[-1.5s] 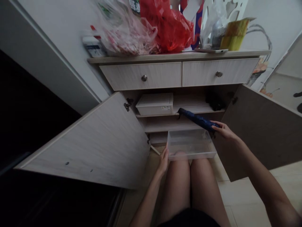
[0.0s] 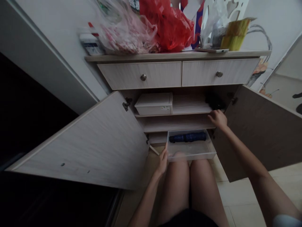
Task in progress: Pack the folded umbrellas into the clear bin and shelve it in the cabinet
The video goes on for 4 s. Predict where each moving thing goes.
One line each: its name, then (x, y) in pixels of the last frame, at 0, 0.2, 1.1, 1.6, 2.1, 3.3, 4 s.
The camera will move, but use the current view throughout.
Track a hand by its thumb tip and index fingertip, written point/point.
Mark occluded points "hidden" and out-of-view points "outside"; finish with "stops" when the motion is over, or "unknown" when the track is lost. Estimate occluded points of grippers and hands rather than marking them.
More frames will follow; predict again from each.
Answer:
black plaid folded umbrella: (212, 102) (212, 102) (209, 108) (190, 146) stops
navy patterned folded umbrella: hidden hidden (218, 101) (218, 101) (218, 101) (216, 102) (205, 122)
right hand: (208, 117)/(210, 114) (214, 109)/(217, 105) (220, 112)/(222, 114) (209, 142)/(209, 141) (209, 144)/(206, 145) (212, 107)/(215, 105) (219, 126)/(220, 126)

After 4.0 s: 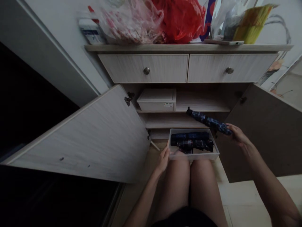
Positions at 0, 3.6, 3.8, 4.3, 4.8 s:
clear plastic bin: (193, 144) hidden (194, 144) (208, 133) (211, 126)
white box-shaped bin cover: (157, 100) (161, 105) (158, 108) (153, 116) (163, 120)
navy patterned folded umbrella: (210, 122) (194, 150) stops
left hand: (170, 148)/(170, 141) (142, 106)/(145, 108) (139, 109)/(142, 111) (129, 120)/(134, 120) (138, 122)/(143, 122)

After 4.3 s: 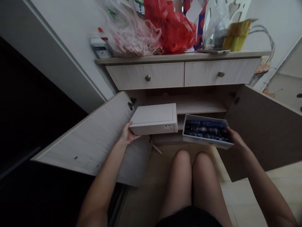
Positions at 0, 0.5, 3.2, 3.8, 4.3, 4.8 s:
clear plastic bin: (207, 132) (209, 126) hidden hidden hidden hidden
white box-shaped bin cover: (154, 119) (163, 122) (184, 106) (183, 106) (183, 102) (182, 99)
left hand: (133, 123)/(137, 123) (141, 124)/(145, 124) (166, 108)/(168, 111) (168, 116)/(167, 115) (168, 110)/(167, 110) (168, 105)/(169, 105)
right hand: (225, 128)/(221, 130) (226, 120)/(223, 121) (205, 96)/(200, 98) (201, 114)/(202, 113) (198, 107)/(199, 107) (196, 101)/(197, 102)

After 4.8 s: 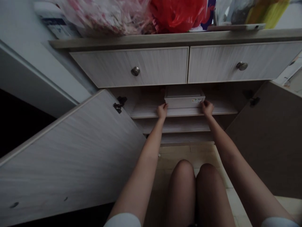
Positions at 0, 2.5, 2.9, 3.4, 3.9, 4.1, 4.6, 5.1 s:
light wood cabinet door: (73, 161) (119, 149) (148, 128) (152, 122) (152, 120) stops
light wood cabinet door: (273, 139) (267, 139) (233, 126) (224, 121) (223, 117) stops
left hand: (168, 104)/(168, 105) (106, 190)/(103, 188) (164, 150)/(163, 146) (181, 122)/(180, 121) (183, 114)/(182, 113) (182, 112)/(181, 111) (182, 110)/(182, 109) (184, 112)/(183, 110)
right hand: (201, 100)/(202, 102) outside/(296, 182) (232, 151)/(228, 149) (202, 121)/(201, 123) (195, 111)/(195, 112) (194, 108)/(194, 110) (193, 107)/(193, 109) unknown

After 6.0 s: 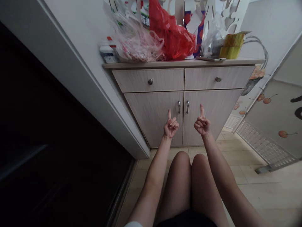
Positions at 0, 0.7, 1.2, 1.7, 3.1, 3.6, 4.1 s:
light wood cabinet door: (157, 118) (157, 118) (157, 121) (150, 124) (103, 141) stops
light wood cabinet door: (210, 116) (209, 117) (212, 119) (220, 123) (256, 133) stops
left hand: (171, 118)/(170, 110) (180, 111)/(181, 111) (176, 122)/(177, 122) (158, 142)/(158, 141) (129, 147)/(119, 141) (176, 103)/(175, 97) (168, 105)/(170, 100)
right hand: (200, 117)/(197, 108) (186, 109)/(186, 107) (194, 119)/(193, 120) (218, 137)/(216, 135) (253, 142)/(263, 135) unknown

